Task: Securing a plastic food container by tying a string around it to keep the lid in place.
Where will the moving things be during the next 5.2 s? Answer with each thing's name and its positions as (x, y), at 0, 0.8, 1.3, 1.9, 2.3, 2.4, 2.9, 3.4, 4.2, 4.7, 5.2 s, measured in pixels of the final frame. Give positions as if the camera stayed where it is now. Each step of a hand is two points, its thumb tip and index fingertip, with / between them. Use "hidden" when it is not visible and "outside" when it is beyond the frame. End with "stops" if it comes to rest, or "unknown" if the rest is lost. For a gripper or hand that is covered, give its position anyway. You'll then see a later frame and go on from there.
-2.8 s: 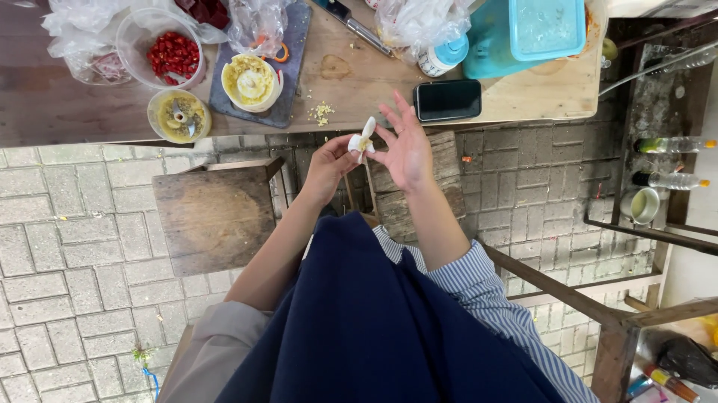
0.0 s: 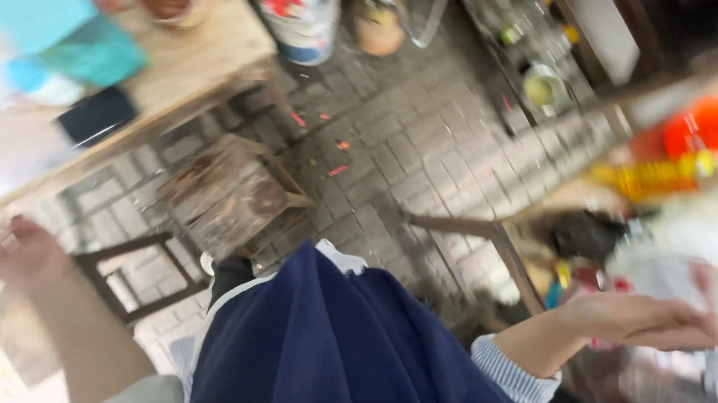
food-stained crumpled tissue: hidden (32, 236) (66, 211) (77, 197) (56, 196) (52, 196) (44, 198) hidden hidden hidden hidden
white paper tissue: hidden (64, 160) (11, 126) outside outside outside (2, 200) (12, 203) (0, 215) (29, 211) (33, 217)
left hand: outside (30, 245)/(37, 243) (57, 216)/(72, 211) (67, 199)/(79, 196) (42, 198)/(58, 196) (40, 199)/(55, 198) (37, 202)/(43, 199) (37, 206)/(35, 201) (2, 216)/(19, 211) (24, 214)/(30, 209) (22, 215)/(40, 220)
right hand: (665, 297)/(696, 309) (53, 155)/(46, 140) (12, 122)/outside (3, 160)/outside outside (3, 180)/outside (12, 191)/outside (3, 214)/(1, 205) outside (18, 198)/(35, 204) (27, 205)/(33, 208)

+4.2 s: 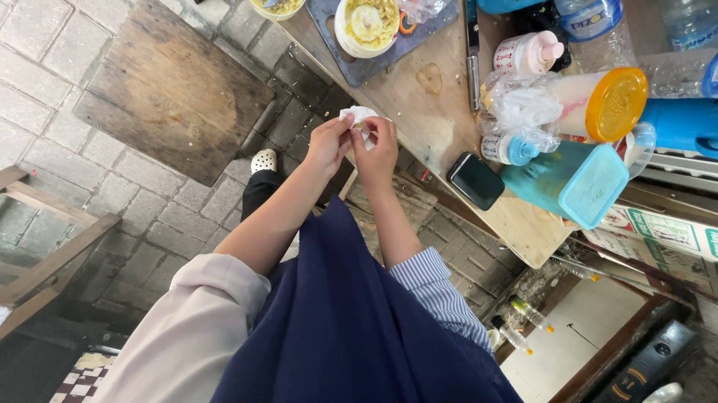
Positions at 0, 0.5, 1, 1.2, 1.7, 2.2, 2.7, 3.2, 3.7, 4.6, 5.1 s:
white paper tissue: (359, 119) (361, 127) (356, 133) (359, 139) (362, 138) (369, 127) (368, 139) (326, 106) (392, 138) (452, 63) (380, 102)
left hand: (355, 114)/(358, 118) (359, 128)/(360, 122) (363, 136)/(343, 120) (358, 139)/(353, 135) (363, 136)/(361, 134) (363, 121)/(360, 117) (362, 137)/(359, 131) (318, 107)/(313, 102) (384, 138)/(386, 128) (322, 134)/(329, 127) (324, 140)/(330, 132)
right hand: (354, 129)/(366, 120) (378, 123)/(366, 125) (371, 130)/(365, 131) (364, 135)/(367, 130) (370, 148)/(383, 139) (387, 169)/(399, 160) (385, 184)/(399, 174) (387, 192)/(402, 182) (382, 154)/(411, 129) (462, 75)/(461, 62) (394, 105)/(392, 90)

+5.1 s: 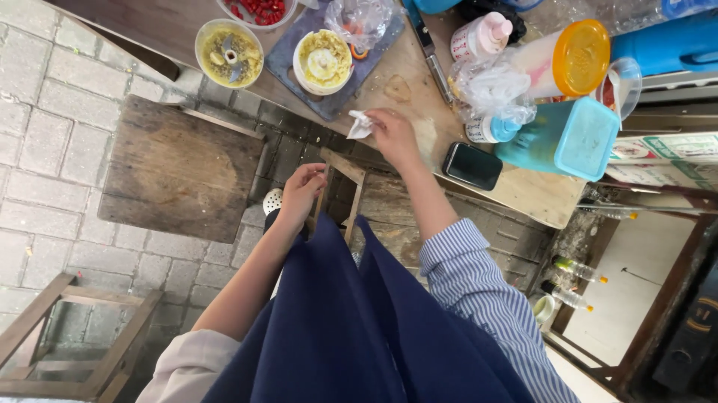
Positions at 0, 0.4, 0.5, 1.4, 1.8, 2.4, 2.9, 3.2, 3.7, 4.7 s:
white paper tissue: (360, 124) (428, 141) (456, 164) (541, 240) hidden hidden hidden hidden hidden hidden
white chopper lid with red pull cord: (323, 63) (323, 63) (323, 63) (323, 63) (323, 63) (323, 63) (323, 63) (323, 63) (323, 63) (328, 92)
left hand: (320, 177)/(323, 167) (342, 184)/(345, 176) (369, 198)/(371, 190) (504, 320)/(499, 313) (520, 310)/(513, 300) (485, 287)/(479, 273) (384, 288)/(383, 268) (274, 280)/(275, 258) (300, 174)/(285, 146) (293, 78)/(298, 72)
right hand: (374, 124)/(367, 110) (426, 154)/(430, 139) (454, 176)/(457, 161) (541, 247)/(540, 240) (578, 210)/(577, 208) (529, 233)/(527, 230) (475, 230)/(469, 226) (374, 210)/(377, 202) (356, 120)/(364, 98) (339, 120)/(347, 77)

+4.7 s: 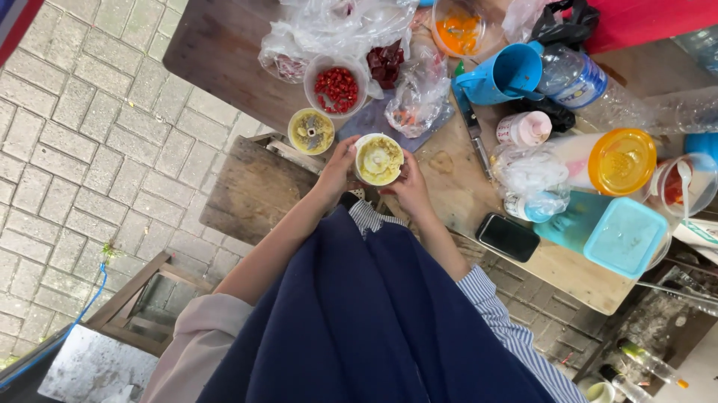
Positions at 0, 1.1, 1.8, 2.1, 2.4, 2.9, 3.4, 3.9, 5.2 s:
white chopper lid with red pull cord: (378, 159) (353, 171) (341, 144) (344, 150) (346, 155) (339, 152) (332, 161) (349, 169) (396, 177)
left hand: (351, 146)/(357, 140) (310, 149)/(360, 152) (288, 113)/(361, 126) (283, 109)/(362, 122) (284, 124)/(350, 119) (281, 130)/(342, 119) (269, 132)/(338, 125) (284, 154)/(333, 120) (327, 152)/(324, 156)
right hand: (384, 181)/(397, 147) (372, 196)/(379, 150) (377, 185)/(388, 172) (404, 188)/(394, 182) (398, 187)/(389, 156) (381, 192)/(389, 156) (393, 217)/(401, 180) (378, 209)/(386, 176) (421, 158)/(386, 159)

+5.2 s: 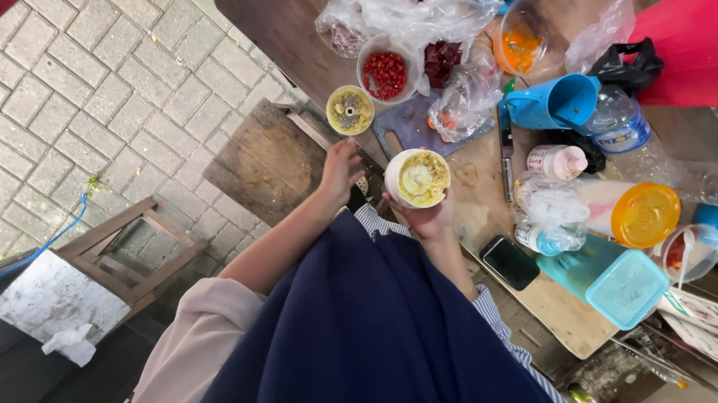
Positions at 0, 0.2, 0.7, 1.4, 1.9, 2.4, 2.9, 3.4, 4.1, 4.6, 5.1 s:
white chopper lid with red pull cord: (417, 179) (427, 178) (427, 178) (424, 150) (405, 163) (398, 171) (417, 169) (414, 175) (380, 167) (287, 156) (326, 168)
clear chopper bowl with minced garlic: (350, 111) (350, 111) (344, 124) (347, 161) (332, 183) (326, 194) (333, 201) (353, 176) (293, 183) (125, 213) (207, 208)
left hand: (353, 138)/(347, 141) (345, 125)/(337, 129) (339, 133)/(332, 133) (384, 160)/(374, 132) (349, 141)/(374, 132) (355, 147)/(383, 130) (375, 166)/(399, 125) (416, 197)/(394, 132) (391, 195)/(339, 135) (300, 176)/(235, 130) (330, 193)/(279, 132)
right hand: (447, 166)/(412, 159) (454, 169)/(423, 161) (455, 165)/(420, 158) (448, 145)/(454, 120) (415, 161)/(426, 134) (402, 174)/(415, 142) (407, 196)/(423, 157) (410, 198)/(464, 138) (407, 182)/(421, 175) (490, 183)/(498, 175) (410, 185)/(422, 177)

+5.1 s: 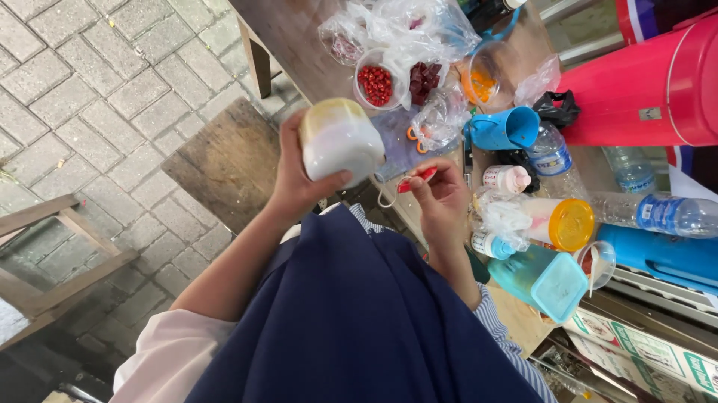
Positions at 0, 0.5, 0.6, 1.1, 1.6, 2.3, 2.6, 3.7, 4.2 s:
white chopper lid with red pull cord: (343, 150) (321, 137) (316, 127) (360, 147) (368, 163) (379, 150) (374, 149) (368, 151) (373, 161)
clear chopper bowl with minced garlic: (331, 116) (303, 105) (298, 92) (344, 115) (356, 137) (361, 127) (355, 125) (348, 125) (359, 136)
left hand: (347, 173)/(301, 112) (329, 162)/(274, 100) (322, 153)/(271, 95) (364, 178)/(314, 113) (375, 186)/(338, 127) (385, 167)/(341, 128) (375, 158)/(341, 128) (372, 162)/(337, 131) (383, 186)/(336, 131)
right hand: (415, 175)/(424, 170) (499, 180)/(506, 176) (513, 185)/(521, 181) (453, 183)/(461, 181) (484, 160)/(476, 181) (396, 170)/(414, 146) (392, 173)/(401, 162) (398, 174)/(409, 147) (399, 181)/(412, 174)

